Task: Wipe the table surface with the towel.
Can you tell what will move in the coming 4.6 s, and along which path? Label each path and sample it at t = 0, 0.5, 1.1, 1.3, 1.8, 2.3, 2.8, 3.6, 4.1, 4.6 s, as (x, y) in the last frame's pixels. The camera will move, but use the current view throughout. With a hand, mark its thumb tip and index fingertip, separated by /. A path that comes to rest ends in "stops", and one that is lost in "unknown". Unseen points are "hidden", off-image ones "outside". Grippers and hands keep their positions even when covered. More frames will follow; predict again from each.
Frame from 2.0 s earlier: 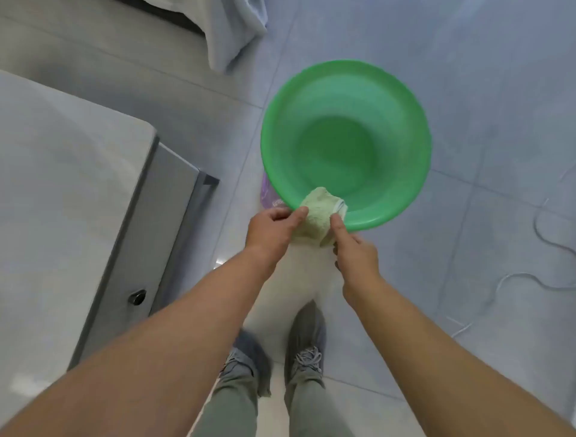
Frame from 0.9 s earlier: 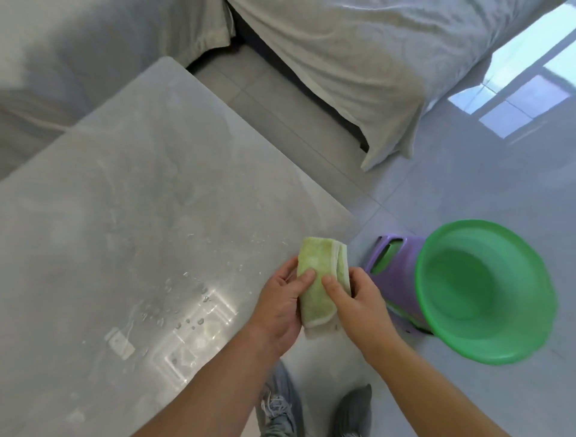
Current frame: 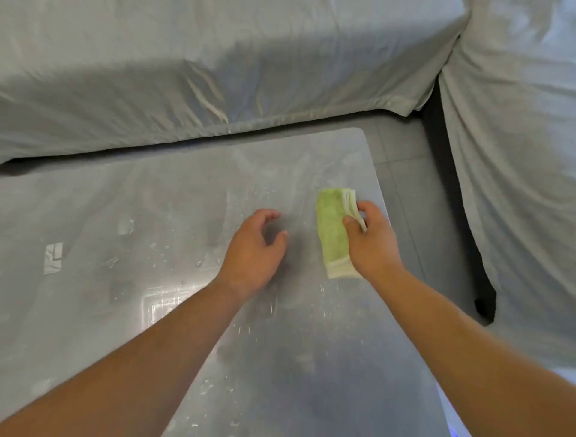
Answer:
green towel: (337, 232) (330, 156) (340, 133) (296, 159) (310, 138) (291, 134) (258, 162) (252, 154) (289, 201) (322, 200)
left hand: (286, 232)/(283, 216) (272, 203)/(249, 168) (270, 200)/(250, 168) (270, 200)/(250, 169) (272, 205)/(246, 170) (275, 211)/(243, 173) (258, 219)/(229, 188) (254, 221)/(224, 189) stops
right hand: (350, 216)/(346, 206) (331, 172)/(342, 137) (333, 156)/(340, 130) (301, 192)/(294, 167) (329, 166)/(314, 137) (294, 164)/(289, 135) (268, 187)/(259, 159) (261, 181)/(252, 153) (301, 231)/(288, 202) (336, 226)/(325, 198)

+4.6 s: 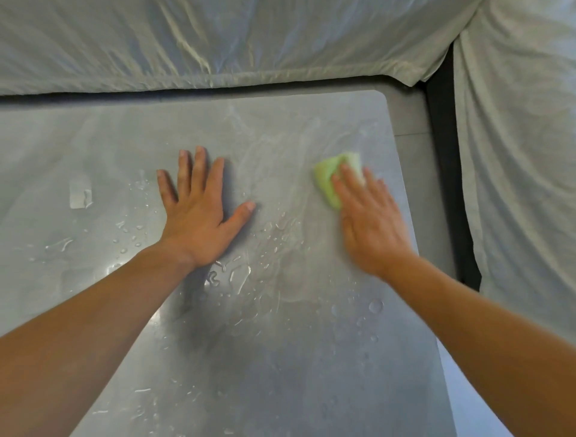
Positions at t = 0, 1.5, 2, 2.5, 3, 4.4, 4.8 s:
green towel: (335, 177) (292, 185) (310, 228) (356, 255) (312, 283) (287, 295) (295, 351)
left hand: (253, 200)/(220, 156) (229, 232)/(196, 191) (257, 268)/(226, 225) (260, 278)/(223, 231) (233, 305)/(197, 256) (226, 337)/(209, 282) (243, 350)/(218, 295)
right hand: (350, 209)/(339, 174) (298, 229)/(288, 187) (326, 275)/(311, 232) (373, 307)/(356, 263) (328, 328)/(316, 291) (312, 333)/(292, 299) (323, 390)/(298, 359)

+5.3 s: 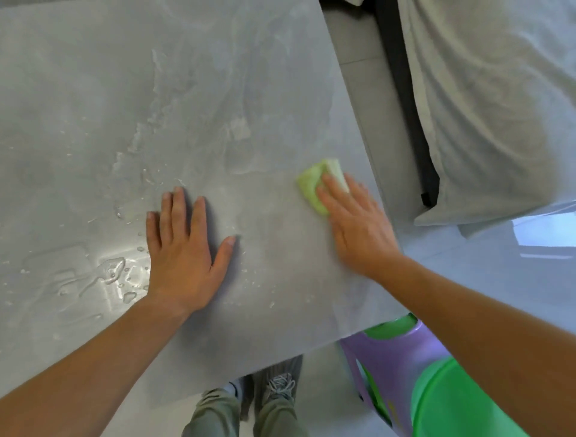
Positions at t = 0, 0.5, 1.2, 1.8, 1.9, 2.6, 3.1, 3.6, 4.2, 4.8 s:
green towel: (320, 183) (347, 160) (214, 249) (336, 255) (375, 245) (195, 251) (182, 236) (178, 177) (167, 43) outside
left hand: (229, 234)/(197, 196) (218, 240)/(188, 201) (185, 276)/(174, 235) (202, 297)/(192, 253) (201, 299)/(191, 254) (130, 271)/(119, 233) (114, 270)/(119, 235) (97, 232)/(90, 193) (62, 122)/(36, 85) (56, 113)/(43, 86)
right hand: (342, 217)/(323, 187) (343, 199)/(344, 160) (242, 289)/(216, 254) (349, 297)/(340, 258) (368, 285)/(377, 245) (209, 290)/(198, 254) (210, 269)/(182, 240) (192, 213)/(181, 176) (179, 81)/(170, 46) (136, 27)/outside

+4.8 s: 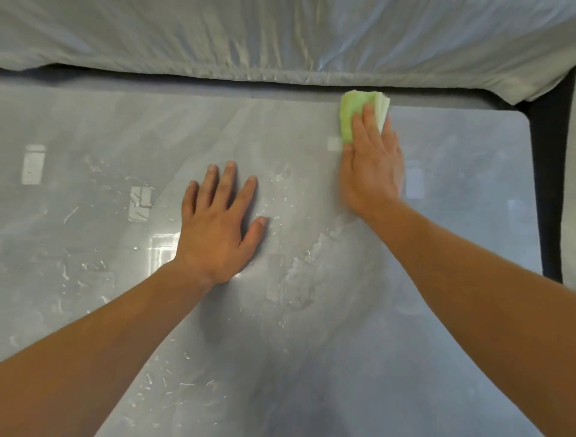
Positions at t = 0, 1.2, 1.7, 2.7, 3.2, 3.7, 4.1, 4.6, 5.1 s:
green towel: (361, 111) (336, 145) (288, 169) (301, 164) (310, 168) (272, 247) (303, 261) (269, 329) (284, 350)
left hand: (261, 215)/(249, 178) (242, 219)/(242, 182) (214, 225)/(212, 190) (204, 237)/(203, 199) (200, 262)/(189, 215) (202, 310)/(202, 264) (205, 327)/(202, 278) (200, 375)/(191, 318) (188, 388)/(184, 332)
right hand: (351, 146)/(356, 113) (323, 180)/(334, 148) (291, 207)/(290, 173) (306, 205)/(302, 165) (307, 207)/(307, 170) (279, 292)/(272, 253) (299, 305)/(300, 265) (278, 380)/(268, 337) (286, 399)/(284, 357)

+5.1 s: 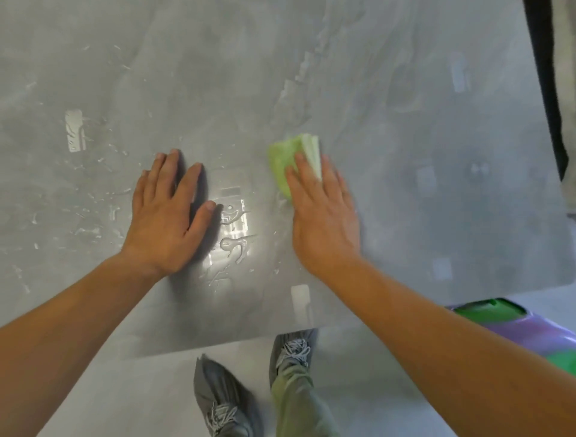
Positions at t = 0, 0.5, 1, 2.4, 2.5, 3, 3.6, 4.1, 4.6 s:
green towel: (292, 159) (235, 236) (216, 247) (188, 213) (225, 162) (277, 87) (245, 45) (175, 9) (164, 13)
left hand: (208, 199)/(195, 164) (168, 252)/(162, 211) (156, 250)/(162, 211) (120, 236)/(120, 211) (122, 225)/(121, 198) (145, 186)/(141, 156) (135, 121)/(130, 100) (115, 38)/(106, 12) (113, 30)/(116, 24)
right hand: (303, 210)/(293, 167) (255, 281)/(240, 243) (233, 290)/(220, 253) (221, 244)/(192, 217) (250, 197)/(232, 164) (293, 131)/(280, 94) (252, 100)/(241, 56) (197, 60)/(178, 17) (194, 50)/(171, 24)

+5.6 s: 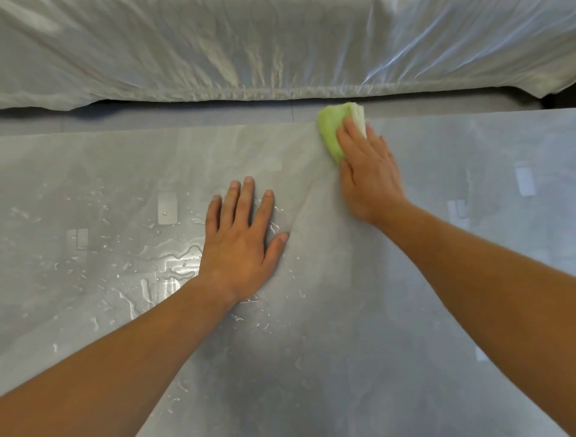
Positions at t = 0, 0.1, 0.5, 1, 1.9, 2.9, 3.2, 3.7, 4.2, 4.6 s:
green towel: (339, 126) (332, 130) (328, 158) (288, 258) (251, 239) (285, 284) (263, 371) (260, 403) (264, 432) outside
left hand: (280, 230)/(265, 192) (281, 231)/(264, 191) (280, 232)/(264, 191) (225, 303)/(197, 264) (216, 316)/(199, 271) (213, 398)/(192, 343) (213, 397)/(196, 343) outside/(177, 396) outside/(171, 429) outside
right hand: (346, 162)/(340, 129) (330, 172)/(326, 137) (338, 200)/(329, 163) (315, 303)/(293, 264) (282, 275)/(257, 245) (313, 323)/(291, 289) (295, 408)/(269, 379) outside/(271, 404) outside outside

